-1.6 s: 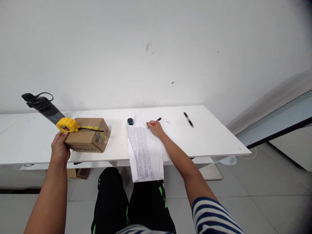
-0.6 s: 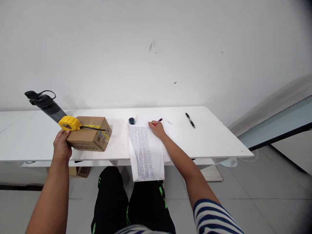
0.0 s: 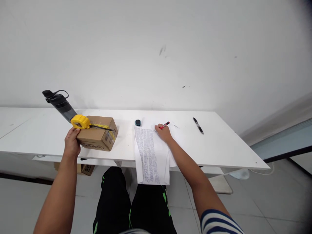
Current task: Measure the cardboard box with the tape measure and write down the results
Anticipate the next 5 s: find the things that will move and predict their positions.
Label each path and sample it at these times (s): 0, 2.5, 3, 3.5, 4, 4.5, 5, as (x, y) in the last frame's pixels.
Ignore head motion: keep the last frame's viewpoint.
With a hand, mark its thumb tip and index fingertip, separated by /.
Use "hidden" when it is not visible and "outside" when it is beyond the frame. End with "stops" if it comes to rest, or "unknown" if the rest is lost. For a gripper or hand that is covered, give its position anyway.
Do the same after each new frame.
yellow tape measure: (80, 122) (80, 122) (82, 130) (113, 130) stops
red pen: (164, 125) (149, 141) stops
left hand: (81, 129)/(79, 127) (80, 135)/(82, 130) stops

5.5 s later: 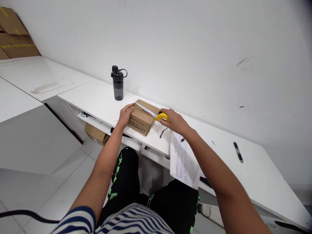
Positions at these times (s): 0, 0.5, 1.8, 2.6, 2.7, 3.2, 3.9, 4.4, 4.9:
yellow tape measure: (162, 117) (162, 115) (138, 102) (157, 106) (157, 105) (133, 105) (140, 102) (129, 101) (137, 104)
left hand: (133, 107)/(134, 104) (134, 107)/(135, 104) (132, 109)/(132, 104) (131, 107)/(130, 103) (132, 108)/(130, 103) (150, 118)/(130, 115) (125, 101)/(128, 100) (131, 110)/(122, 105) (131, 111)/(127, 105)
right hand: (160, 121)/(159, 112) (160, 119)/(158, 111) (137, 108)/(135, 100) (157, 113)/(157, 103) (155, 111)/(155, 103) (133, 111)/(131, 102) (137, 107)/(140, 99) (128, 105)/(129, 97) (136, 110)/(135, 101)

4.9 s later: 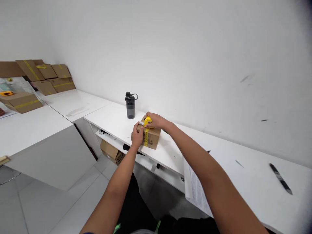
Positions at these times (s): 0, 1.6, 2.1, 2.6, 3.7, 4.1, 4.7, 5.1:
small cardboard box with yellow tape: (151, 135) (146, 135) (149, 133) (156, 139) stops
yellow tape measure: (147, 121) (165, 119) (154, 114) (150, 122) (152, 124) (151, 127) (156, 127) (159, 127)
left hand: (142, 127)/(139, 122) (134, 140)/(132, 133) (141, 125)/(133, 119) (149, 128)/(139, 118) (151, 130)/(150, 124) (151, 129)/(147, 128) (150, 130)/(145, 130) (150, 130)/(144, 128)
right hand: (147, 126)/(146, 118) (166, 114)/(163, 108) (151, 114)/(155, 101) (147, 124)/(142, 115) (147, 130)/(146, 116) (147, 120)/(149, 118) (147, 121)/(147, 116) (149, 121)/(150, 115)

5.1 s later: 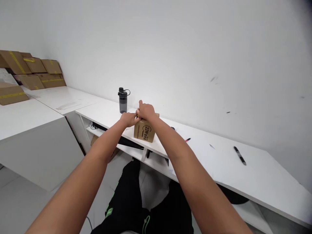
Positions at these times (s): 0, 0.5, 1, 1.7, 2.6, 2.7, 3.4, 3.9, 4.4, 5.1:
yellow tape measure: (148, 116) (152, 116) (160, 116) (162, 116) (160, 125) (160, 125) (159, 131) (159, 131) (161, 128) (164, 117)
left hand: (140, 118)/(135, 118) (143, 120)/(139, 114) (141, 127)/(138, 116) (140, 126)/(138, 114) stops
right hand: (139, 109)/(140, 106) (148, 111)/(149, 107) (158, 112)/(159, 109) (159, 113)/(161, 110) (166, 121)/(162, 123) (166, 121)/(162, 124) (164, 128)/(161, 131) (164, 127)/(161, 129) (159, 126)/(162, 124) (159, 116)/(161, 112)

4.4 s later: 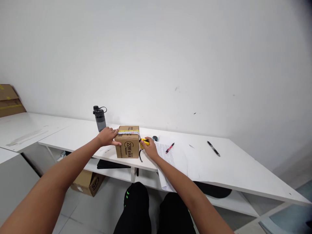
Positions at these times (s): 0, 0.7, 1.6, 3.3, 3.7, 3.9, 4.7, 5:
yellow tape measure: (145, 142) (144, 131) (122, 128) (129, 125) stops
red pen: (170, 148) (170, 148) (170, 148) (189, 141) (183, 139) stops
left hand: (122, 144)/(118, 130) (121, 145)/(118, 131) (121, 140)/(119, 132) (134, 128)/(128, 128) stops
right hand: (142, 140)/(144, 138) (139, 131)/(140, 126) (117, 129)/(117, 121) (178, 138)/(178, 141) (174, 139)/(176, 145) stops

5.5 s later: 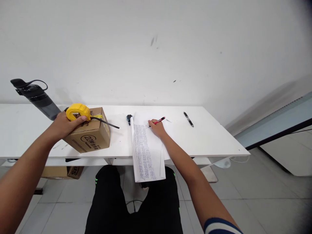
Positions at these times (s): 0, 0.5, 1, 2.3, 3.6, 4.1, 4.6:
small cardboard box with yellow tape: (90, 131) (90, 131) (90, 131) (90, 131) (92, 138) (89, 142) (92, 141)
yellow tape measure: (78, 113) (77, 113) (85, 115) (66, 127) (85, 120) (71, 128) (72, 127)
red pen: (158, 122) (157, 121) (159, 127) (127, 148) stops
left hand: (87, 118)/(83, 116) (87, 118)/(82, 119) (86, 119)/(83, 117) (74, 132)/(77, 132) (52, 125)/(76, 129) (55, 127)/(77, 132) (62, 124)/(78, 133)
right hand: (149, 121)/(153, 126) (148, 122)/(153, 127) (147, 122)/(149, 128) (60, 114)/(65, 122) (79, 111)/(83, 115) (57, 115)/(62, 119) (55, 119)/(63, 120)

